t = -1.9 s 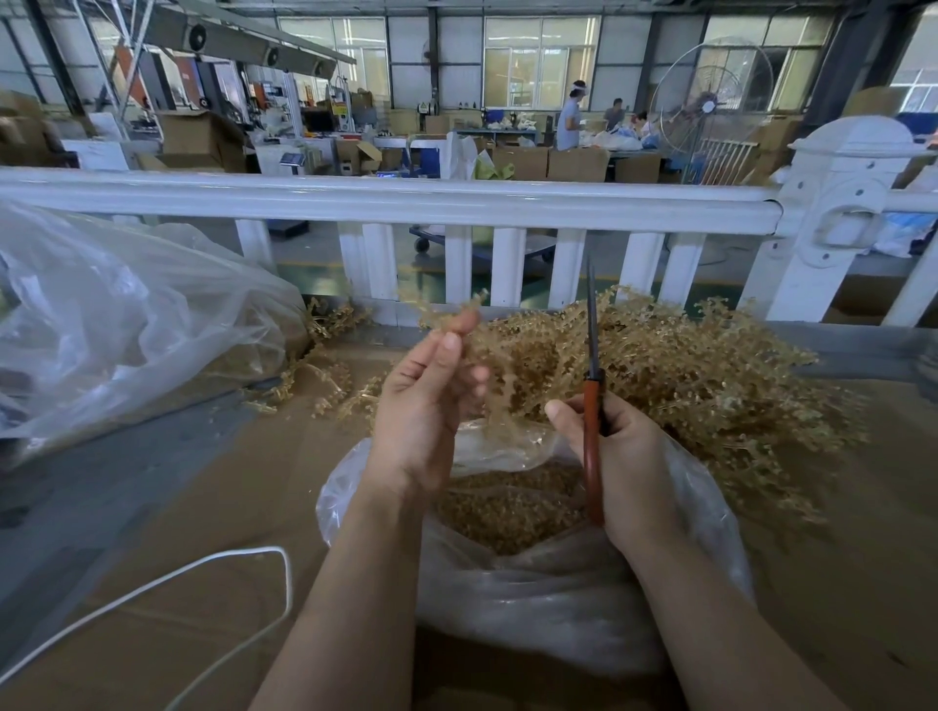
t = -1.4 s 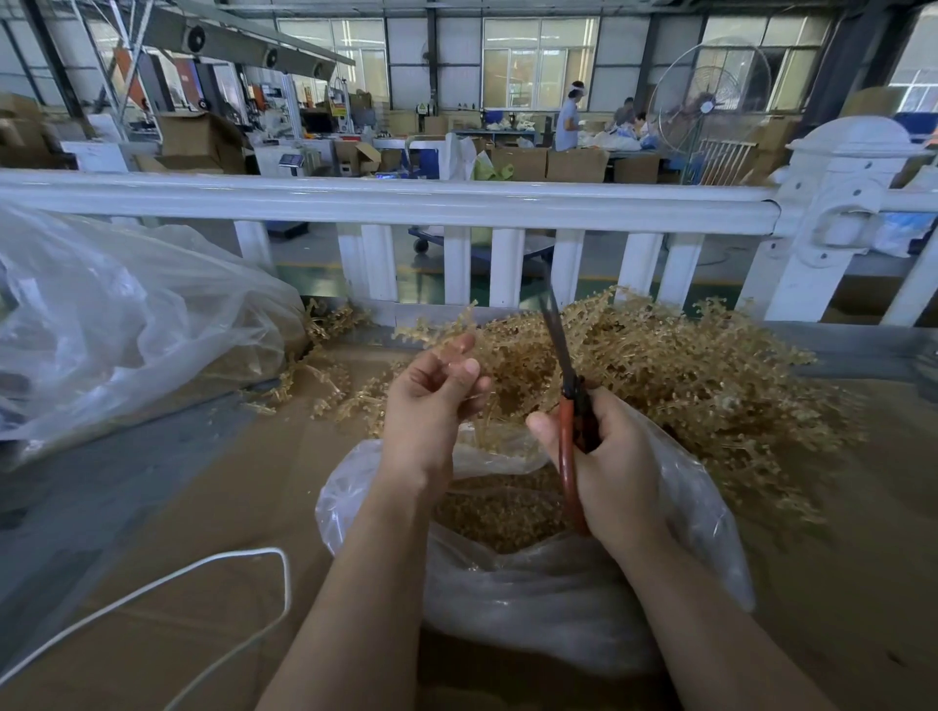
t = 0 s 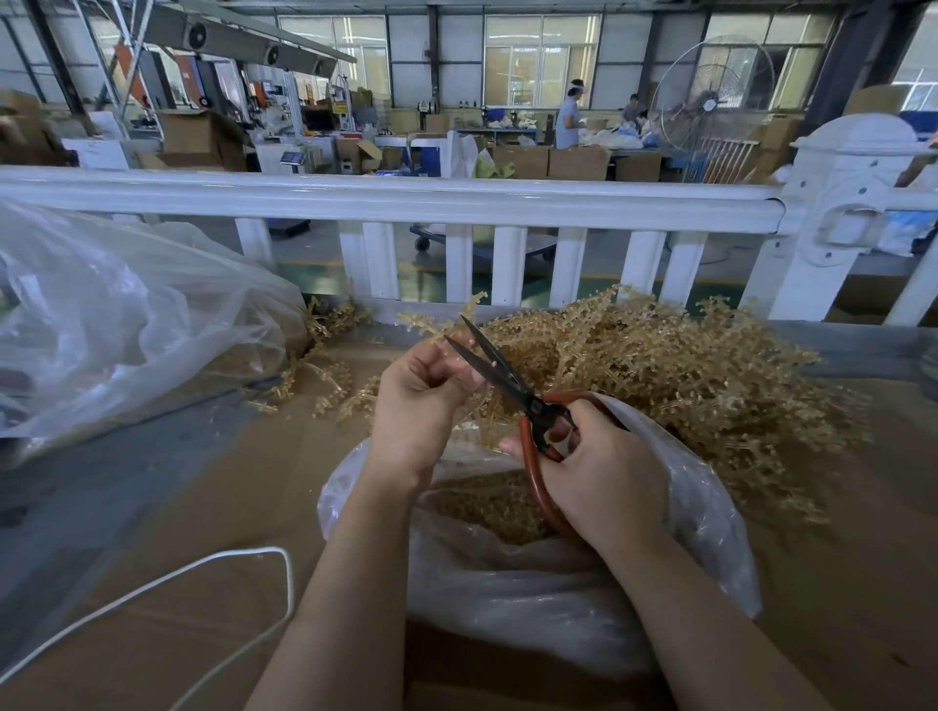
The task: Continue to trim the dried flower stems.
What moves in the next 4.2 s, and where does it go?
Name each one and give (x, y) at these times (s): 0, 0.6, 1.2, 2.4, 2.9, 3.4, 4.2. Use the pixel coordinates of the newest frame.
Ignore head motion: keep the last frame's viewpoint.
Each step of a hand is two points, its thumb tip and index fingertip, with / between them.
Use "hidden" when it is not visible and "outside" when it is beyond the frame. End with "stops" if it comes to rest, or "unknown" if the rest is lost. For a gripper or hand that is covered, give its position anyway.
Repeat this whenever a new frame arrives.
golden dried flower sprig: (454, 337) (459, 344) (467, 354) stops
left hand: (481, 377)/(485, 353) (478, 379)/(469, 369) (485, 385)/(501, 375) (477, 362)/(483, 370) (485, 372)/(490, 381) (478, 367)/(489, 372) (457, 351)/(465, 337)

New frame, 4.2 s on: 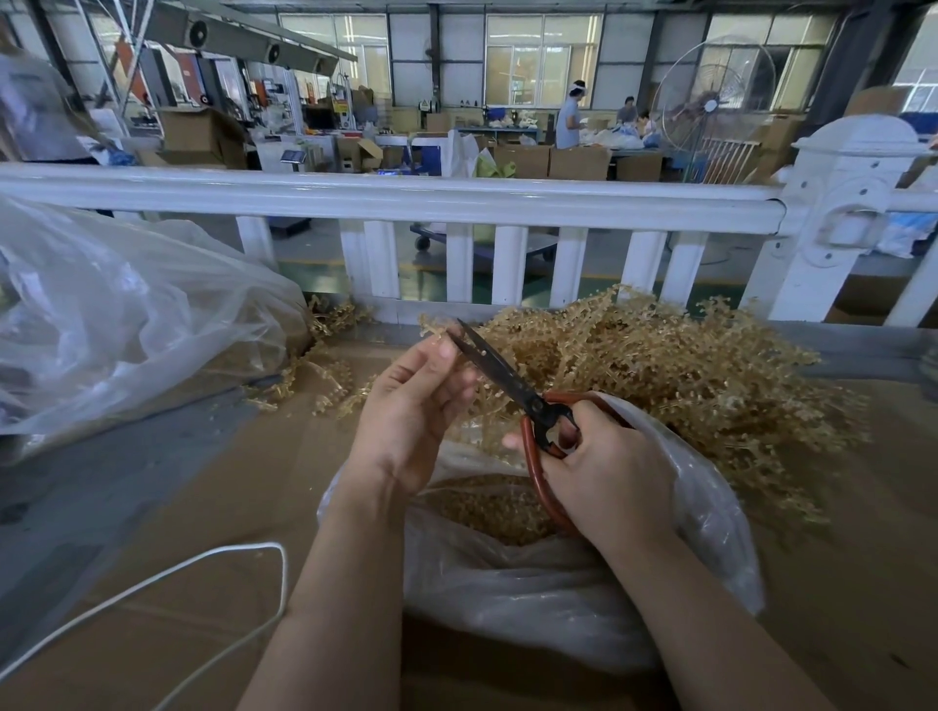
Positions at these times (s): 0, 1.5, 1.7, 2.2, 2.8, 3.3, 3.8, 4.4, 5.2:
left hand: (456, 350)/(465, 336) (470, 378)/(459, 353) (479, 385)/(467, 358) (485, 383)/(470, 365) (494, 390)/(493, 367) (488, 378)/(496, 381) (490, 376)/(498, 375) stops
right hand: (505, 438)/(568, 451) (505, 444)/(554, 434) (506, 440)/(556, 434) (508, 439)/(574, 445) (508, 436)/(563, 438) (506, 438)/(558, 441) (507, 438)/(563, 446) (507, 438)/(562, 447) (507, 438)/(562, 437)

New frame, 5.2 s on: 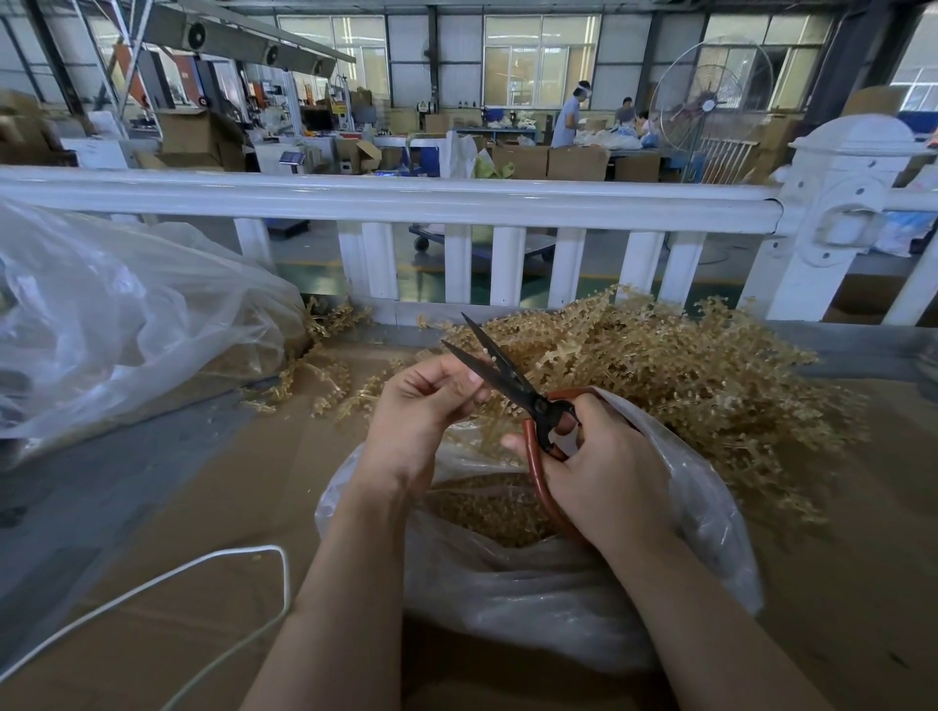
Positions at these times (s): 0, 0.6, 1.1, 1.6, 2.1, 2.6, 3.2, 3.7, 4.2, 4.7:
red-handled scissors: (539, 405) (539, 405) (538, 404) (538, 404) (548, 399) (560, 392) (563, 391) (554, 397) (546, 394) (540, 398)
golden dried flower sprig: (479, 368) (481, 368) (480, 369) (480, 369) (501, 403) (510, 439) (441, 335) (447, 338) (457, 347) (454, 344)
left hand: (486, 378)/(492, 373) (485, 378)/(492, 377) (488, 386)/(499, 378) (484, 382)/(492, 379) (481, 383)/(487, 375) (506, 434)/(524, 424) (448, 336)/(472, 329) (459, 360)/(460, 336) (477, 361)/(486, 363) (477, 362)/(486, 359)
right hand: (505, 437)/(560, 436) (504, 438)/(571, 443) (505, 437)/(568, 437) (504, 438)/(566, 442) (514, 425)/(541, 433) (544, 406)/(556, 442) (544, 407)/(551, 430) (520, 418)/(543, 425) (506, 430)/(543, 422) (505, 437)/(544, 419)

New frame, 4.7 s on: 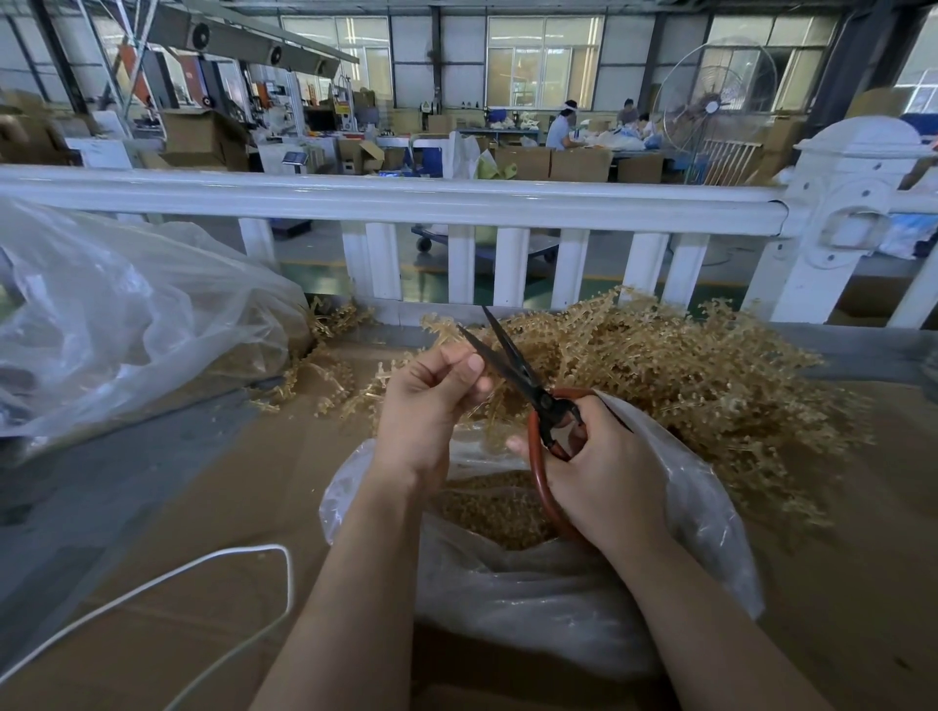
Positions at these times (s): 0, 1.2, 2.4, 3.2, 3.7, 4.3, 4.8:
red-handled scissors: (544, 400) (537, 406) (538, 403) (539, 401) (565, 386) stops
golden dried flower sprig: (459, 346) (447, 340) (452, 348) (458, 357) (529, 400) (525, 394) (509, 394)
left hand: (482, 364)/(491, 361) (477, 369)/(489, 356) (487, 384)/(488, 383) (496, 389)/(495, 391) (533, 422)/(530, 407) (526, 385)/(529, 416) (499, 369)/(490, 400)
right hand: (510, 439)/(548, 421) (505, 443)/(557, 444) (508, 438)/(569, 442) (515, 436)/(570, 448) (545, 405)/(545, 426) (547, 405)/(549, 428) (554, 404)/(547, 423)

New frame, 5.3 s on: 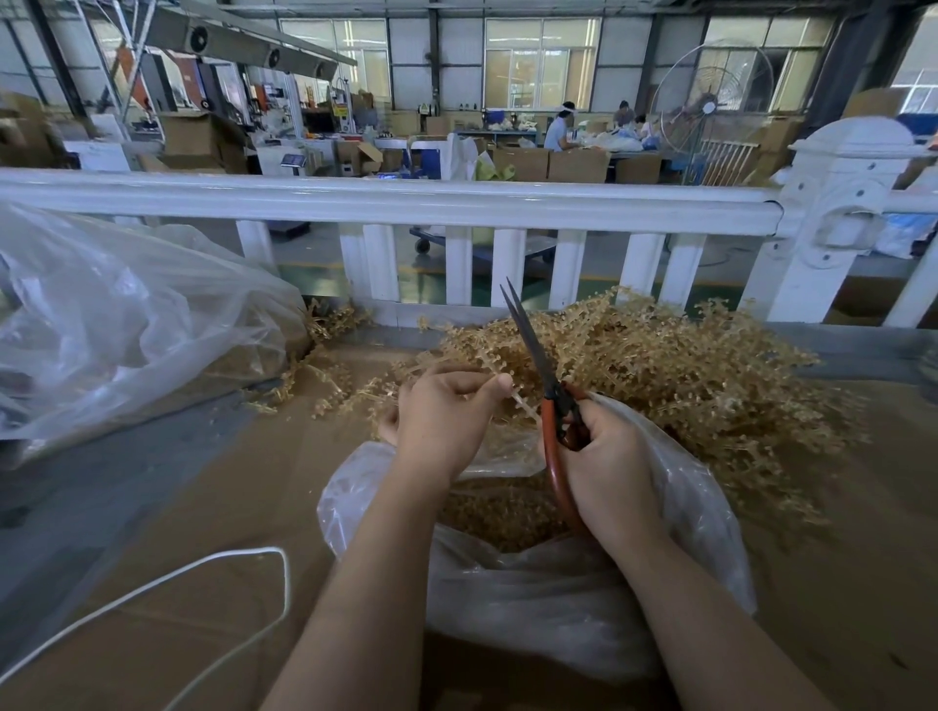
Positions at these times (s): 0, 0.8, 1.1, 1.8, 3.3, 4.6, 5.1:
red-handled scissors: (554, 391) (538, 402) stops
golden dried flower sprig: (507, 390) (472, 363) (465, 362) (466, 359) (472, 363) (472, 382) (471, 386)
left hand: (510, 366)/(513, 391) (485, 357)/(495, 373) (471, 368)/(491, 376) (477, 367)/(497, 372) (468, 363)/(483, 367) (480, 369)/(493, 382) (480, 382)/(498, 395)
right hand: (541, 411)/(538, 428) (504, 438)/(552, 427) (499, 442)/(549, 431) (501, 444)/(550, 448) (504, 443)/(561, 449) stops

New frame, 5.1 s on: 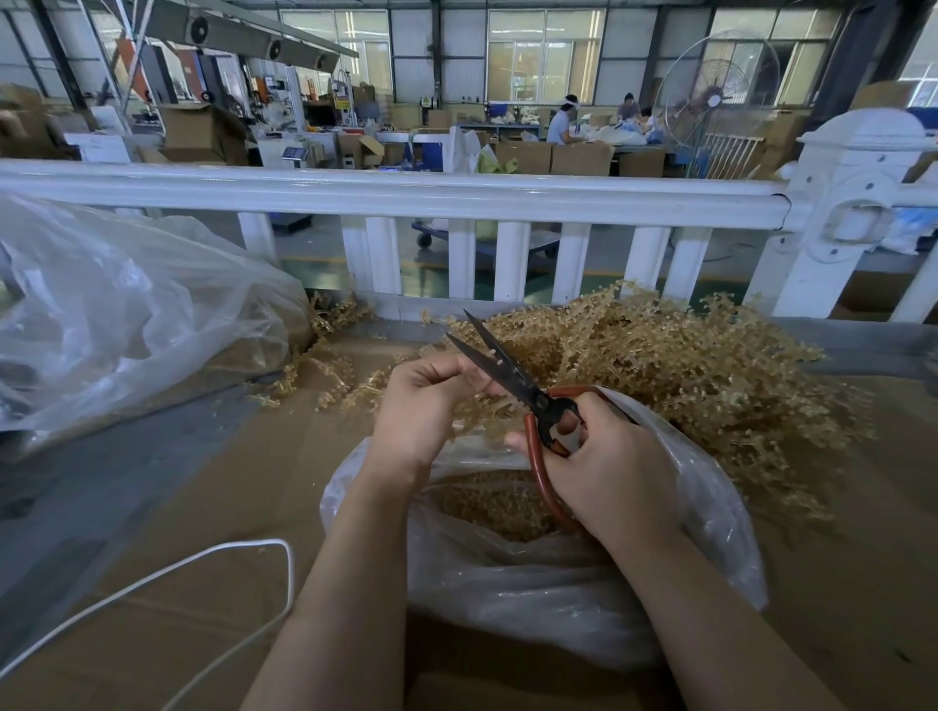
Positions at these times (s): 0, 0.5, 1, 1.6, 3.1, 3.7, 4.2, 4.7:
red-handled scissors: (541, 400) (539, 400) (543, 397) (544, 398) (574, 376) (618, 363) stops
golden dried flower sprig: (475, 378) (473, 381) (487, 377) (491, 378) (526, 397) (528, 392) (530, 397) (529, 341)
left hand: (484, 374)/(502, 387) (486, 369)/(502, 379) (492, 361)/(504, 391) (492, 361)/(510, 380) (523, 368)/(524, 347) (516, 362)/(492, 413) (538, 408)/(535, 431) (516, 375)/(511, 387)
right hand: (508, 437)/(567, 442) (510, 433)/(570, 445) (509, 432)/(558, 435) (513, 428)/(547, 424) (540, 406)/(544, 416) (570, 391)/(574, 393) (572, 387)/(574, 389) (575, 387)/(566, 387)

